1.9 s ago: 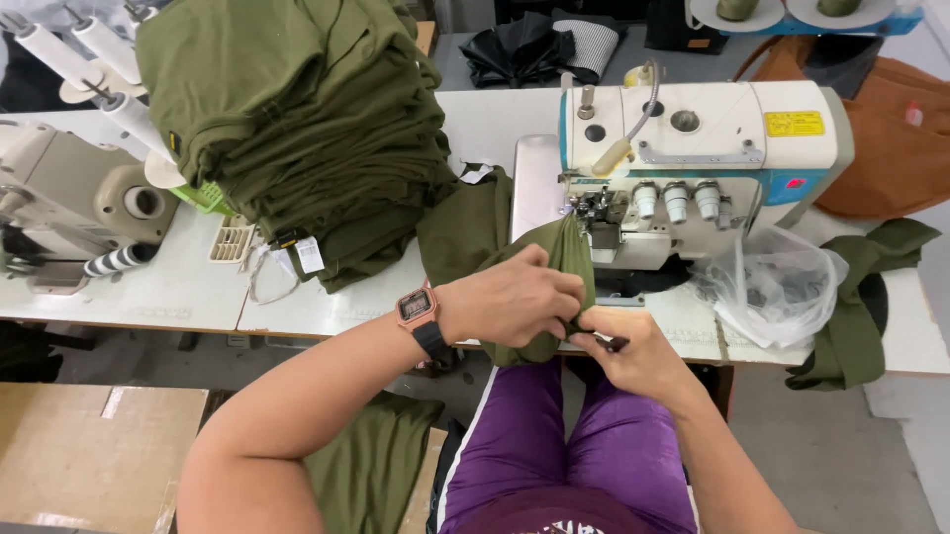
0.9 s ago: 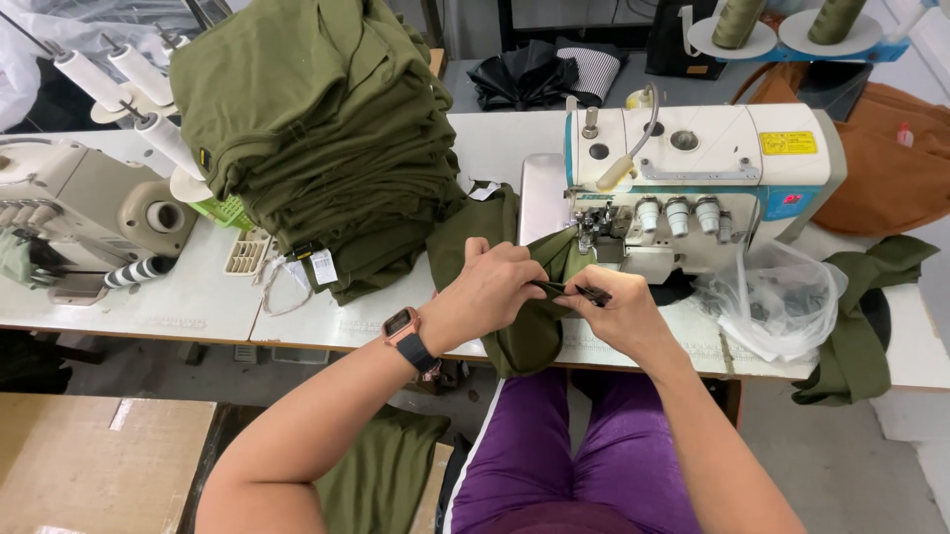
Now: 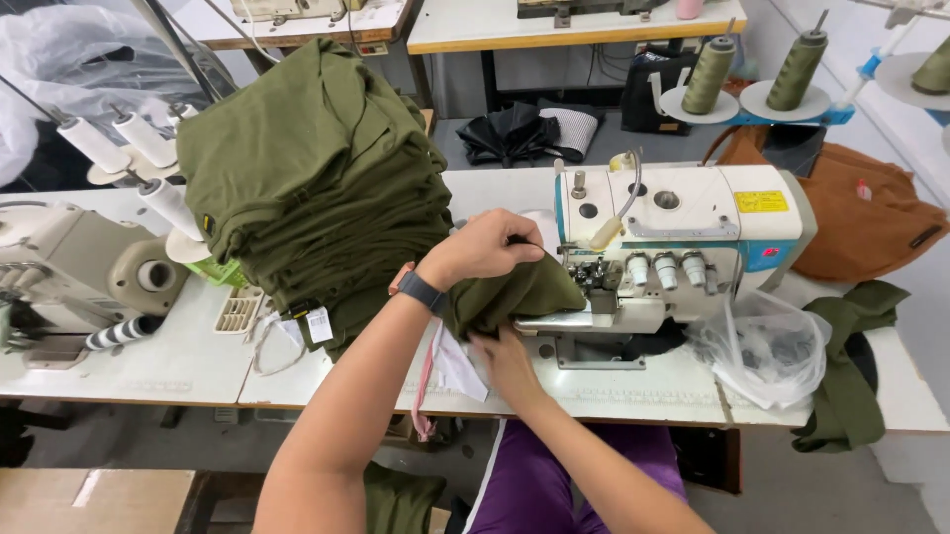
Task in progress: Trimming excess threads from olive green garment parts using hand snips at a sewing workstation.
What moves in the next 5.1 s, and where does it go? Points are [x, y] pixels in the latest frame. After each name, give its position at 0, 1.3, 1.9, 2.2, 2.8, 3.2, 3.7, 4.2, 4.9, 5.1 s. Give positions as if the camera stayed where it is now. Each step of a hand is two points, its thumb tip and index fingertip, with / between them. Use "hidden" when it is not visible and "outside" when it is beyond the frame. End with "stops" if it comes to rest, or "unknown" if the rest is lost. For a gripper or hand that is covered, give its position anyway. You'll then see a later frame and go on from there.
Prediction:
small thread snips: hidden [595, 370] [606, 335] [608, 324] [605, 316] [604, 320] [602, 323] [602, 344] [611, 338] [615, 341]
olive green garment: [505, 289] [489, 286] [521, 309] [510, 313] [507, 313] [510, 310] [513, 310] [513, 317] [489, 298] [493, 302]
left hand: [540, 250]/[539, 260] [568, 347]/[555, 354] [507, 309]/[528, 279] [538, 285]/[551, 281] [511, 259]/[519, 258] [505, 282]/[510, 269] [511, 279]/[505, 278] [534, 297]/[524, 294] [581, 355]/[575, 356] [568, 382]/[578, 371]
right hand: [476, 339]/[470, 335] [569, 364]/[560, 367] [570, 331]/[560, 321] [575, 320]/[565, 310] [574, 310]/[573, 294] [571, 316]/[569, 303] [571, 320]/[571, 302] [570, 345]/[567, 334] [585, 338]/[571, 332] [591, 334]/[572, 329]

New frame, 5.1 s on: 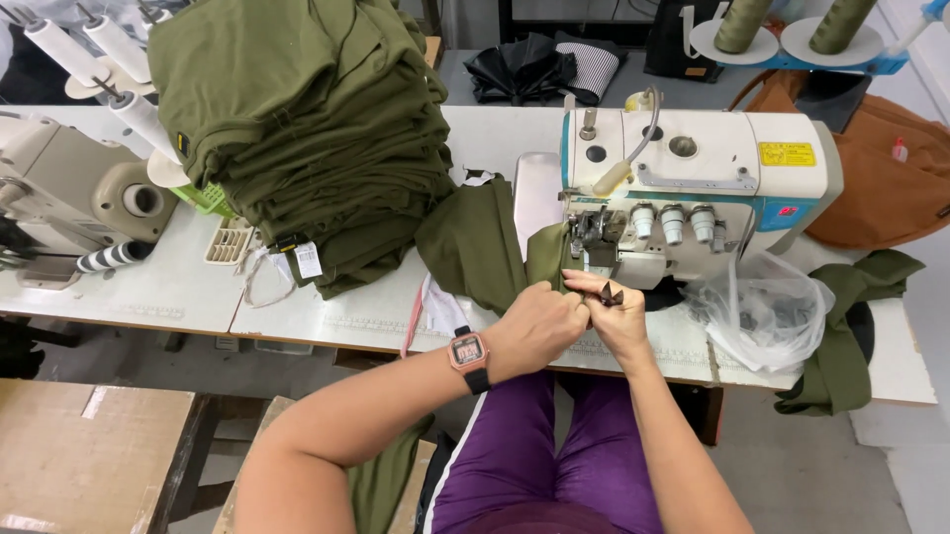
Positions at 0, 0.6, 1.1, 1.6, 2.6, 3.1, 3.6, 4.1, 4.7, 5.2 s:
small thread snips: [610, 297] [605, 292] [605, 309] [597, 311] [595, 324] [607, 332] [574, 260] [651, 313] [622, 331] [598, 347]
olive green garment: [487, 249] [480, 237] [494, 255] [490, 249] [491, 245] [485, 239] [469, 241] [466, 266] [439, 257] [467, 266]
left hand: [558, 335]/[569, 325] [561, 291]/[558, 282] [558, 346]/[563, 342] [567, 307]/[571, 298] [578, 289]/[570, 268] [551, 274]/[562, 267] [534, 263]/[534, 268] [461, 356]/[478, 356] [309, 215]/[313, 200] unknown
right hand: [585, 288]/[567, 282] [573, 281]/[565, 277] [568, 295]/[574, 292] [581, 285]/[567, 296] [580, 303]/[572, 328] [597, 331]/[598, 306] [571, 272]/[580, 250] [649, 321]/[660, 308] [533, 303]/[542, 302] [511, 319]/[502, 314]

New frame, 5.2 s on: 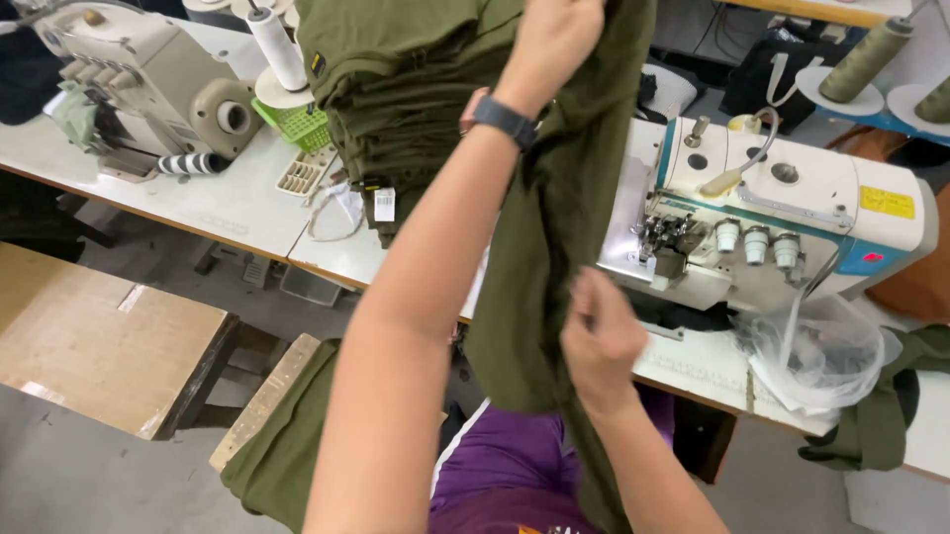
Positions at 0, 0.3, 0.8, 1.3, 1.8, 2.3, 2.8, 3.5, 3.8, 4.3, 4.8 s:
small thread snips: [646, 344] [630, 350] [562, 330] [626, 215] [592, 343] [600, 328] [606, 313] [606, 331] [628, 372] [674, 458] outside
olive green garment: [561, 230] [533, 262] [523, 263] [545, 226] [536, 245] [534, 237] [535, 231] [530, 269] [541, 270] [529, 266] [529, 266]
olive green fabric strip: hidden hidden hidden hidden hidden hidden hidden hidden outside outside [716, 531]
right hand: [591, 289]/[585, 281] [608, 330]/[605, 335] [534, 325]/[539, 322] [579, 208]/[592, 222] [563, 343]/[582, 343] [569, 318]/[572, 313] [579, 307]/[576, 302] [594, 330]/[601, 330] [686, 390]/[684, 399] outside outside

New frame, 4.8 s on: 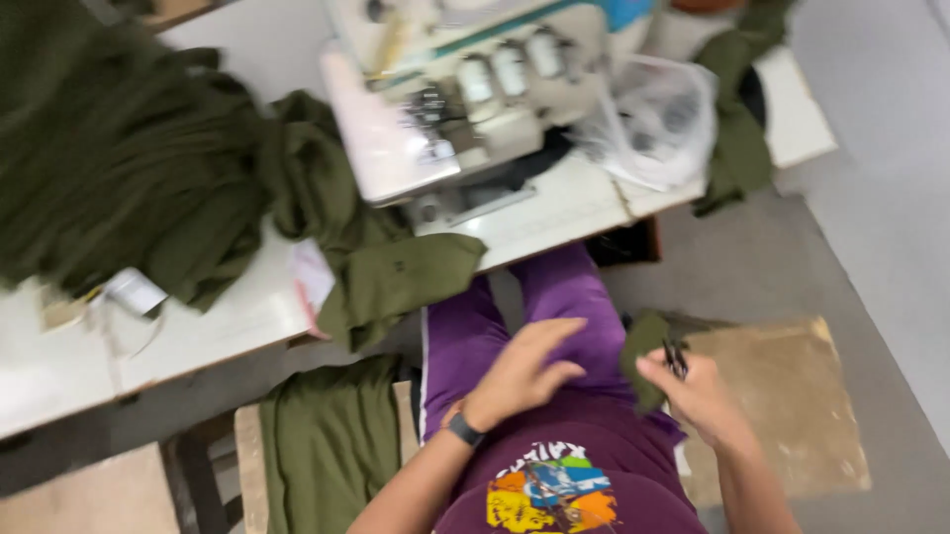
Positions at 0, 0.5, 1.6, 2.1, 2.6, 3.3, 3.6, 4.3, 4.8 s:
small thread snips: [675, 360] [610, 252] [447, 273] [482, 270] [493, 280] [488, 299] [508, 364] [442, 279] [414, 242]
olive green fabric strip: [647, 356] [484, 340] [365, 401] [378, 355] [387, 397] [395, 369] [402, 379] [363, 368] [397, 328]
left hand: [576, 370]/[582, 332] [410, 354]/[423, 326] [439, 370]/[435, 361] [436, 313]/[425, 271] [429, 299]/[451, 295] [422, 313]/[419, 322] [423, 351]/[431, 348] [392, 305]/[391, 305] [383, 276]/[378, 274]
right hand: [644, 365]/[646, 372] [570, 267]/[568, 267] [409, 291]/[405, 301] [449, 295]/[446, 282] [467, 302]/[457, 310] [466, 292]/[461, 292] [478, 311]/[465, 318] [413, 298]/[415, 295] [403, 266]/[405, 260]

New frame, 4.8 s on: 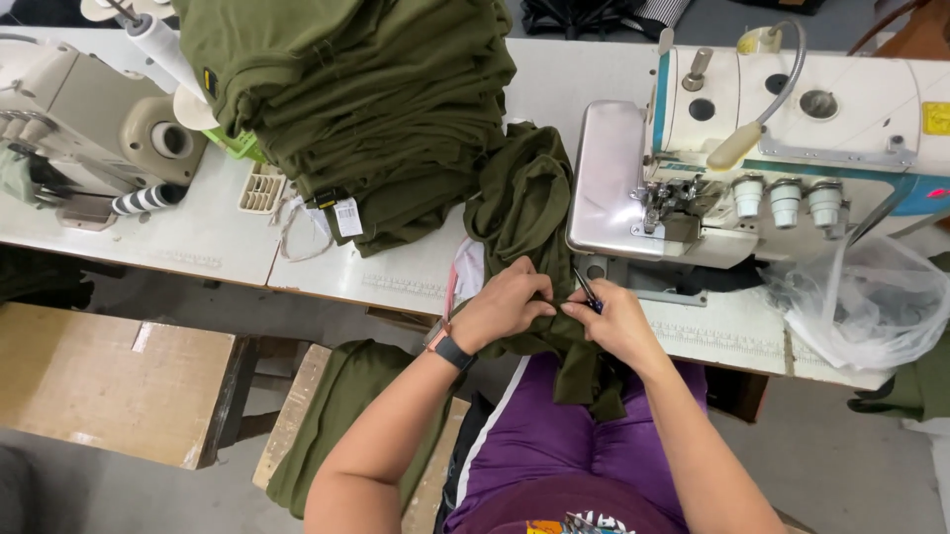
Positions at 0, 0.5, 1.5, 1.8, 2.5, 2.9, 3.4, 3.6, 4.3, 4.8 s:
small thread snips: [588, 292] [620, 302] [658, 323] [664, 313] [675, 326] [674, 340] [686, 353] [683, 350] [674, 340] [686, 296]
olive green garment: [524, 237] [531, 220] [547, 191] [550, 183] [550, 209] [548, 225] [546, 243] [544, 244] [545, 265] [550, 258]
olive green fabric strip: [583, 363] [591, 354] [623, 312] [624, 307] [625, 334] [623, 349] [626, 370] [623, 372] [609, 365] [595, 301]
left hand: [550, 307]/[545, 303] [569, 294]/[575, 295] [631, 259]/[641, 241] [633, 257]/[640, 243] [636, 274]/[638, 271] [635, 290]/[637, 286] [635, 315]/[647, 310] [632, 319]/[646, 315] [586, 327]/[589, 324] [626, 216]/[627, 207]
right hand: [568, 307]/[571, 302] [584, 299]/[587, 298] [658, 279]/[651, 281] [661, 269]/[655, 276] [659, 280]/[660, 291] [659, 292]/[659, 306] [659, 322]/[663, 332] [649, 331]/[661, 315] [629, 333]/[625, 330] [643, 266]/[647, 283]

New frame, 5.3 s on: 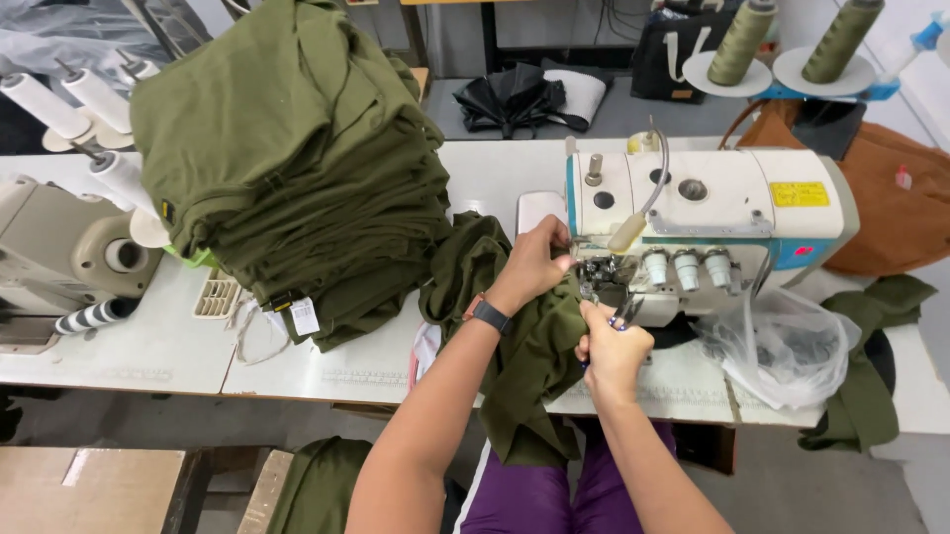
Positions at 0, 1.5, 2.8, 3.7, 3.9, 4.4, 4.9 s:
small thread snips: [620, 317] [619, 326] [599, 369] hidden hidden [616, 385] [611, 374]
olive green garment: [505, 326] [497, 317] [497, 326] [497, 302] [507, 305] [506, 336] [500, 331]
olive green fabric strip: [549, 356] [564, 355] [560, 377] [578, 313] [586, 319] [579, 396] [573, 403]
left hand: [574, 259]/[565, 244] [562, 302]/[579, 297] [549, 330]/[542, 307] [576, 350]/[572, 317] [589, 373]/[583, 333] [585, 332]/[585, 321] [590, 336]/[592, 319]
right hand: [583, 303]/[583, 308] [592, 303]/[598, 323] [560, 361]/[560, 357] [562, 345]/[559, 331] [584, 351]/[584, 333] [588, 369]/[595, 381] [579, 368]/[579, 384]

